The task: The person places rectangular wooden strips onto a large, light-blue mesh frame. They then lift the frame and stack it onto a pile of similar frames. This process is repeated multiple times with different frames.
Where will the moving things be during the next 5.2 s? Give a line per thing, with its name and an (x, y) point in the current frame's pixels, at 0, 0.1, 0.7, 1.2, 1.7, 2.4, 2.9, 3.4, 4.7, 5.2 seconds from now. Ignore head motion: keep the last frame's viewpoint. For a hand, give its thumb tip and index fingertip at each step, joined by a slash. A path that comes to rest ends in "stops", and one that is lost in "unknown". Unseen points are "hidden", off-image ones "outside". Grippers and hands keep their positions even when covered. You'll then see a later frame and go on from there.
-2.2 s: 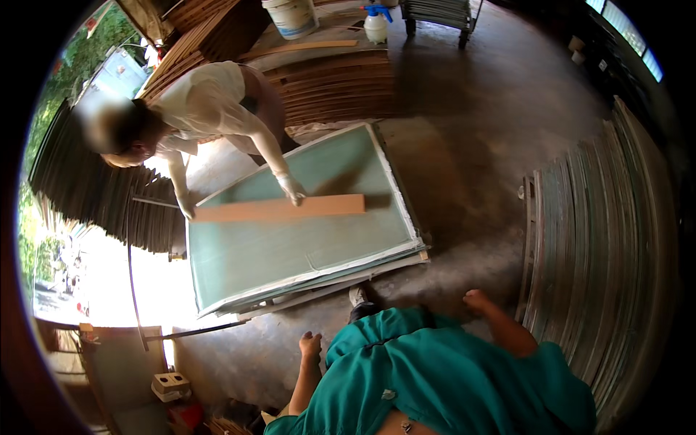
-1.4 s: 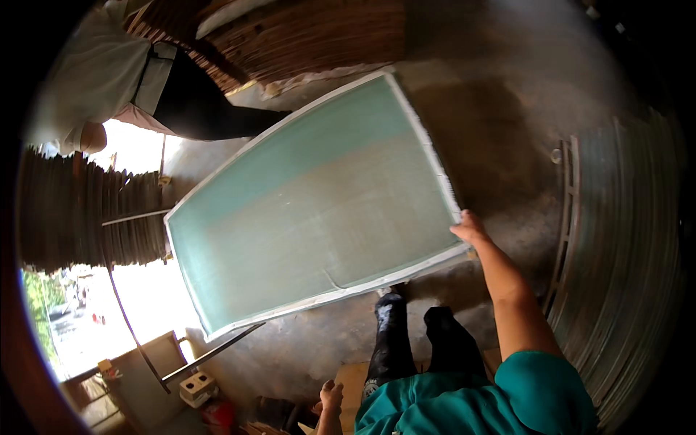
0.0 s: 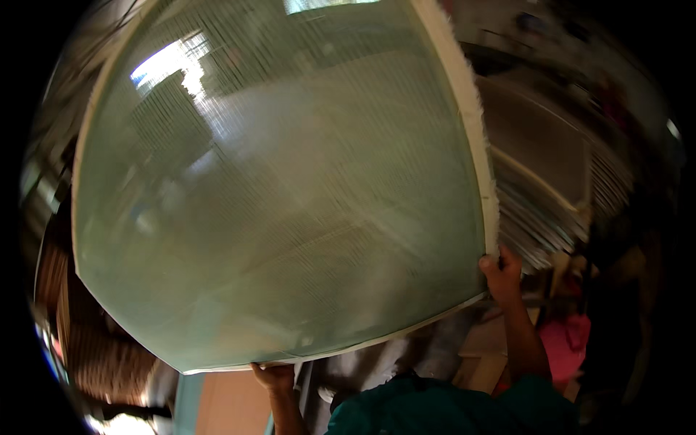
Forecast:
green mesh frame with white border: (288, 185) (347, 151) (452, 67) (443, 79) (396, 123) hidden hidden hidden hidden hidden
bunch of long brown strips: (234, 405) (234, 405) (234, 405) (234, 405) (234, 405) (218, 410) (221, 424) (216, 417) (203, 391) (224, 411)
left hand: (251, 357)/(263, 341) (255, 321)/(272, 305) (409, 119)/(410, 130) (416, 175)/(418, 183) (280, 421)/(273, 419) outside outside outside (214, 425)/(205, 415) outside
right hand: (483, 255)/(482, 253) (536, 245)/(531, 244) (606, 218)/(597, 223) (573, 168)/(577, 160) (388, 274)/(383, 265) (285, 398)/(276, 395) (273, 390)/(263, 388) (263, 384)/(257, 384) (229, 361)/(215, 360) (259, 385)/(247, 382)

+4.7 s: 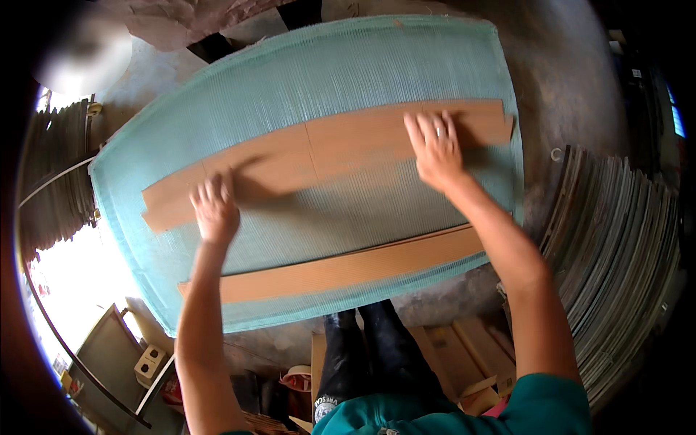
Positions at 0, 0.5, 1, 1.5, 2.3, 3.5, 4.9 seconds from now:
light-blue mesh frame with teal border: (315, 179) (315, 179) (315, 179) (315, 179) (315, 179) (357, 165) (401, 290)
bunch of long brown strips: (326, 152) (352, 267) (353, 216) (343, 208) (319, 96) (319, 96) hidden
left hand: (224, 197)/(228, 166) (247, 292)/(247, 263) (242, 265)/(235, 229) (147, 269)/(155, 274) (191, 209)/(199, 200) (386, 369)/(373, 360) (339, 397)/(340, 373)
right hand: (427, 145)/(410, 116) (442, 252)/(432, 228) (424, 204)/(405, 182) (489, 145)/(487, 154) (490, 109)/(468, 110) (503, 203)/(506, 207) (522, 331)/(513, 341)

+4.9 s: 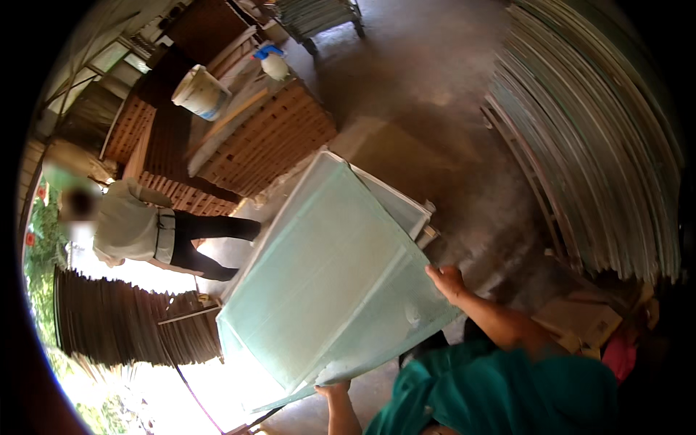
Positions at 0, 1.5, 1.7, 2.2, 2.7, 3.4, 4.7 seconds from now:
light-blue mesh frame with teal border: (332, 288) (458, 115) (492, 44) hidden hidden (641, 70) hidden
left hand: (327, 360)/(335, 353) (355, 171)/(364, 163) (291, 139)/(314, 119) (515, 45)/(510, 51) (648, 86)/(642, 96) (495, 188)/(490, 193) (338, 349)/(324, 340)
right hand: (427, 268)/(442, 281) (559, 226)/(548, 238) (597, 158)/(586, 175) unknown

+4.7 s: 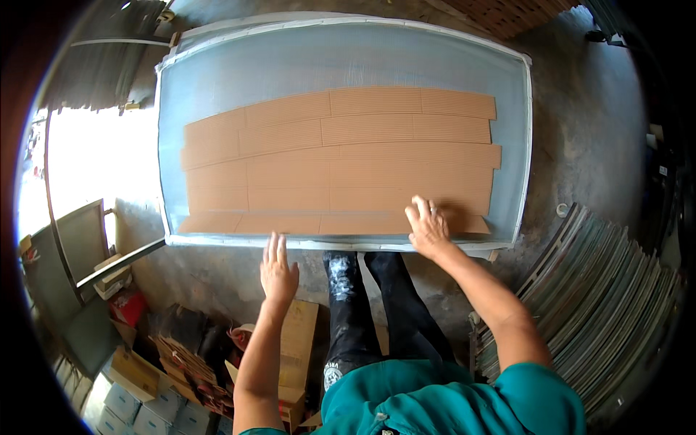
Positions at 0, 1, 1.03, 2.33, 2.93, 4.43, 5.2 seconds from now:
bunch of long brown strips: (337, 163) (342, 220) (342, 221) (351, 166) (354, 187) (357, 205) (326, 205)
left hand: (292, 266)/(284, 239) (274, 223)/(289, 199) (274, 223)/(289, 199) (269, 180)/(278, 151) (257, 192)/(264, 166) (182, 225)/(185, 230) (167, 223)/(178, 227)
right hand: (415, 233)/(408, 211) (431, 235)/(423, 206) (432, 235)/(425, 206) (417, 179)/(408, 147) (439, 186)/(427, 160) (491, 190)/(502, 197) (506, 185)/(510, 192)

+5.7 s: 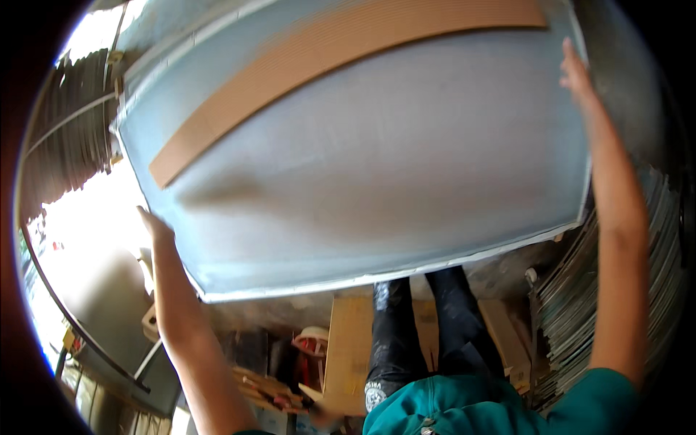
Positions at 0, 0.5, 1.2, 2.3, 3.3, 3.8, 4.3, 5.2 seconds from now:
gray-blue mesh frame with white border: (353, 141) (353, 141) (353, 141) (389, 121) (621, 120) (660, 315) (650, 359) (622, 388)
left hand: (138, 211)/(146, 212) (298, 334)/(296, 328) (389, 345)/(375, 332) (412, 366)/(404, 351) (482, 377)/(501, 353) (617, 348)/(612, 345) (642, 338)/(633, 341) unknown
right hand: (565, 42)/(563, 50) (498, 341)/(499, 338) (552, 280)/(549, 276) (585, 222)/(577, 219) (617, 393)/(615, 385) outside/(563, 433) outside (573, 434)/(572, 428)

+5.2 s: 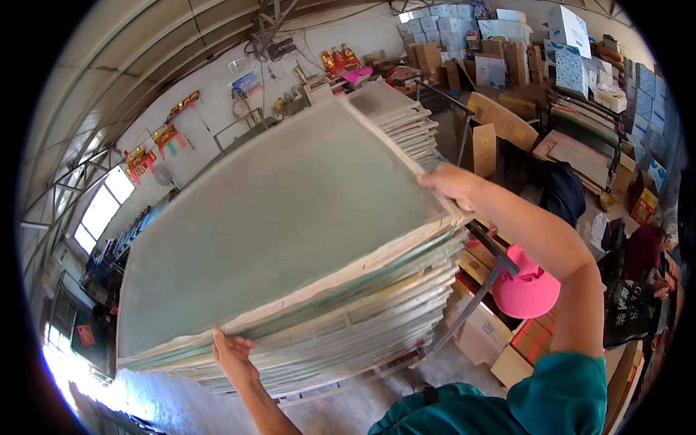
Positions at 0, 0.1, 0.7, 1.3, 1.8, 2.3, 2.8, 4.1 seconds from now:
gray-blue mesh frame with white border: (283, 223) (282, 214) (208, 300) hidden hidden hidden hidden hidden
left hand: (211, 329)/(227, 336) (212, 320)/(229, 329) outside outside unknown
right hand: (419, 168)/(420, 181) (414, 177)/(418, 188) (342, 218)/(330, 207) outside outside outside outside outside

